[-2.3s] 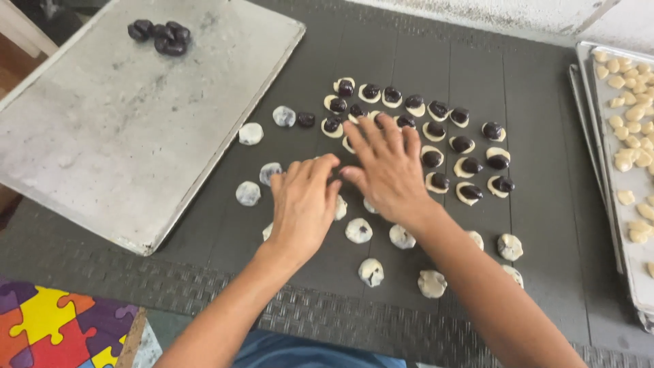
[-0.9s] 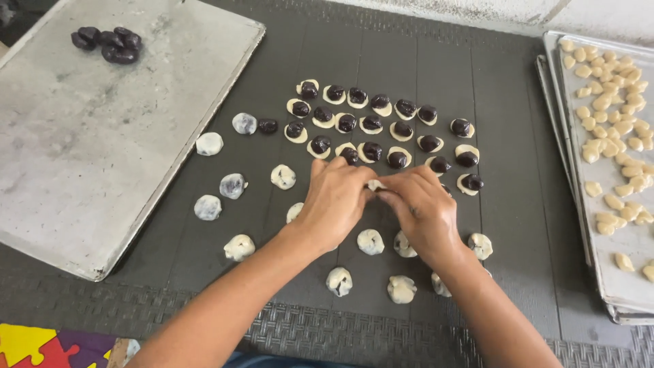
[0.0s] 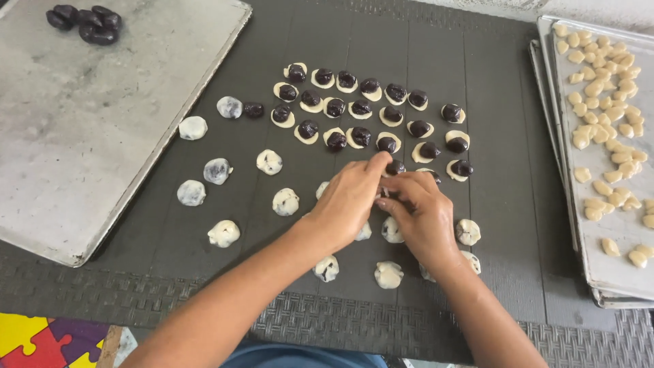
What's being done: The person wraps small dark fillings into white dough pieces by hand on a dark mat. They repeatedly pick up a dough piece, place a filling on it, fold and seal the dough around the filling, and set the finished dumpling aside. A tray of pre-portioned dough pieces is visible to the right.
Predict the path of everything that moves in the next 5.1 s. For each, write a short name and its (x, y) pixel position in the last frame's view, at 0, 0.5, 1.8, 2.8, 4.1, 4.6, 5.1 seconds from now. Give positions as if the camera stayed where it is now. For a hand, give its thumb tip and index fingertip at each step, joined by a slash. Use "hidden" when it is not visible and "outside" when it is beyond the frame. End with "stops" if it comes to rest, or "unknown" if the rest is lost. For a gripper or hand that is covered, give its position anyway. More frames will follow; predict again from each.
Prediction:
white filled dough dumpling: (335, 140) (335, 140) (339, 140) (332, 164) (326, 162) stops
left hand: (376, 192)/(389, 164) (364, 193)/(364, 191) (336, 144)/(334, 127) (338, 138)/(343, 153) (322, 165)/(321, 161) (314, 170)/(309, 159) (307, 167)/(316, 162)
right hand: (375, 201)/(384, 187) (373, 203)/(385, 198) (339, 133)/(342, 135) (331, 153)/(336, 149) (325, 172)/(340, 167) (342, 170)/(337, 164) (327, 154)/(331, 152)

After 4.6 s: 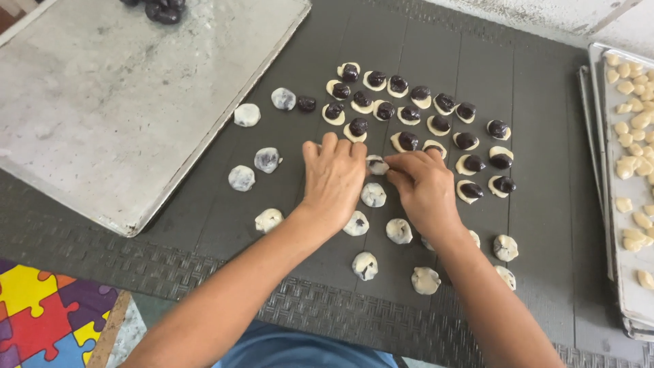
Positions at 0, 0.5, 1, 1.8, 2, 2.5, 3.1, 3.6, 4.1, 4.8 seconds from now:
white filled dough dumpling: hidden hidden (435, 176) (440, 187) (442, 185) (475, 186) (478, 208) (461, 210) (447, 212) (453, 215)
left hand: (360, 169)/(357, 158) (361, 166)/(368, 161) (373, 171)/(373, 159) (450, 189)/(436, 177) (440, 195)/(439, 181) (476, 197)/(455, 188) (481, 194)/(471, 198) (449, 217)/(485, 181) (439, 208)/(438, 205) (439, 210)/(442, 208)
right hand: (390, 172)/(386, 165) (377, 155)/(381, 153) (431, 101)/(436, 66) (445, 190)/(441, 183) (438, 198)/(441, 178) (455, 204)/(483, 168) (487, 214)/(493, 200) (456, 206)/(457, 217) (444, 209)/(452, 207) (442, 220)/(456, 214)

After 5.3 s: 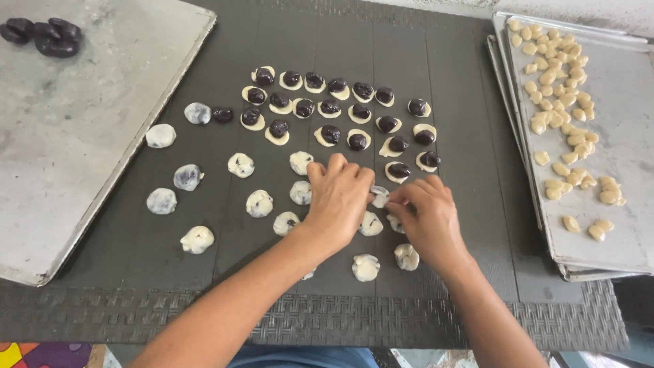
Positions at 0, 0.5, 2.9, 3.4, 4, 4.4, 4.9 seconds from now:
white filled dough dumpling: (398, 171) (398, 171) hidden (412, 188) (409, 184) (409, 189) (409, 189)
left hand: (372, 193)/(367, 190) (359, 198)/(371, 194) (426, 169)/(430, 171) (421, 174)/(420, 176) (402, 187)/(399, 173) (393, 181)/(406, 164) (405, 151)/(414, 143)
right hand: (387, 209)/(393, 202) (384, 189)/(385, 188) (413, 181)/(421, 182) (418, 183)/(422, 177) (413, 196)/(421, 182) (408, 168)/(415, 149) (440, 128)/(449, 98)

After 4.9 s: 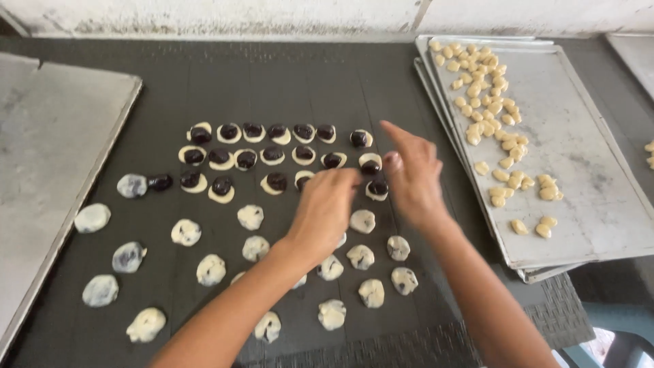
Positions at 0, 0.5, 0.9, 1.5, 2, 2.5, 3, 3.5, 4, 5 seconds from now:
white filled dough dumpling: (377, 189) (380, 188) (383, 192) (394, 198) (403, 203) (397, 204) (397, 208) (397, 211) (395, 209) (391, 205)
left hand: (352, 186)/(359, 176) (377, 191)/(380, 176) (370, 191)/(376, 182) (419, 183)/(407, 182) (401, 196)/(401, 195) (383, 206)/(385, 188) (393, 207)/(390, 214) (393, 209)/(389, 209) (362, 170)/(366, 158) (381, 169)/(376, 158)
right hand: (382, 158)/(384, 127) (380, 184)/(381, 182) (376, 204)/(381, 187) (400, 191)/(403, 181) (399, 209)/(407, 200) (401, 211)/(403, 193) (389, 210)/(399, 201) (400, 209)/(402, 207) (385, 164)/(382, 146) (382, 165)/(382, 153)

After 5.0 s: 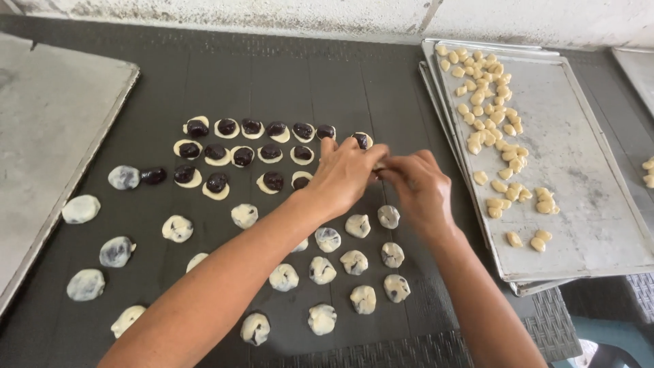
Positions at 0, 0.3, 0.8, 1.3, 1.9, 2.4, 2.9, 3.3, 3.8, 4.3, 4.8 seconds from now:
white filled dough dumpling: (358, 226) (358, 226) (358, 226) (358, 226) (358, 226) (358, 226) (380, 193) (396, 169) stops
white filled dough dumpling: (388, 216) (388, 216) (388, 216) (388, 216) (388, 216) (388, 216) (388, 216) (388, 216) (388, 216) (410, 216) (428, 177)
white filled dough dumpling: (376, 170) (385, 176) (400, 188) (393, 194) (391, 196) (387, 194) (392, 193) (410, 146) stops
left hand: (379, 180)/(376, 169) (413, 168)/(402, 173) (400, 176)/(401, 178) (374, 192)/(388, 168) (372, 191)/(383, 179) (358, 211)/(361, 198) (368, 209)/(368, 202) (373, 171)/(375, 174) (353, 206)/(354, 211) (359, 233)/(355, 227) (366, 264)/(359, 247)
right hand: (381, 177)/(382, 164) (396, 184)/(406, 168) (408, 189)/(409, 184) (392, 193)/(397, 188) (389, 180)/(391, 169) (383, 150)/(389, 121) (397, 191)/(403, 179) (429, 164)/(423, 158) (407, 187)/(400, 179) (412, 216)/(414, 197) (394, 252)/(392, 228)

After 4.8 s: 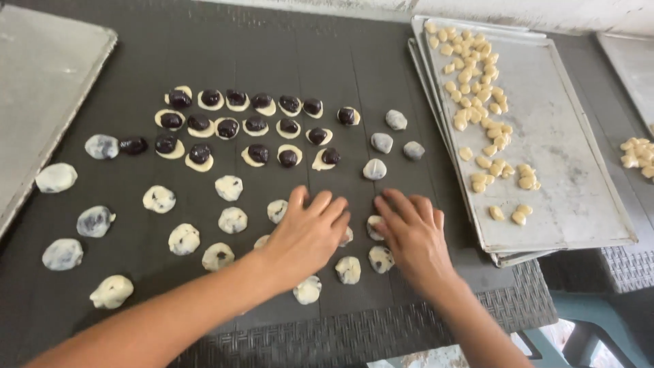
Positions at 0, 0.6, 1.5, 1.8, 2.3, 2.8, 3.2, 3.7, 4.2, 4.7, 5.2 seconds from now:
white filled dough dumpling: (278, 211) (278, 211) (284, 214) (286, 215) (381, 231) (381, 231) (381, 231) (380, 229) (411, 195) (412, 187) (412, 187)
white filled dough dumpling: (375, 227) (414, 167) stops
white filled dough dumpling: (345, 235) (376, 181) stops
white filled dough dumpling: (347, 270) (347, 270) (386, 210) (388, 207) (388, 207) (388, 207) (388, 207) (388, 207) (388, 207) (388, 207) hidden
white filled dough dumpling: (308, 245) (308, 245) (308, 245) (307, 242) (370, 223) (425, 207) stops
white filled dough dumpling: (263, 242) (263, 242) (263, 242) (263, 242) (263, 242) (275, 253) (325, 224) (371, 197) stops
white filled dough dumpling: (308, 289) (308, 289) (308, 289) (308, 289) (308, 289) (304, 290) (496, 206) (471, 212) (451, 218) (434, 222) (434, 222)
left hand: (350, 234)/(343, 218) (347, 211)/(368, 205) (312, 187)/(314, 183) (289, 213)/(283, 207) (343, 229)/(356, 231) (272, 260)/(266, 256) (377, 170)/(388, 188) (284, 272)/(280, 276) (162, 253)/(170, 247) (222, 276)/(216, 257) (376, 241)/(377, 237)
right hand: (378, 224)/(377, 201) (423, 188)/(422, 182) (386, 225)/(383, 213) (303, 256)/(310, 242) (436, 216)/(440, 213) (294, 303)/(305, 295) (482, 199)/(508, 200) (378, 233)/(395, 234) (399, 197)/(396, 194) (231, 229)/(240, 220) unknown

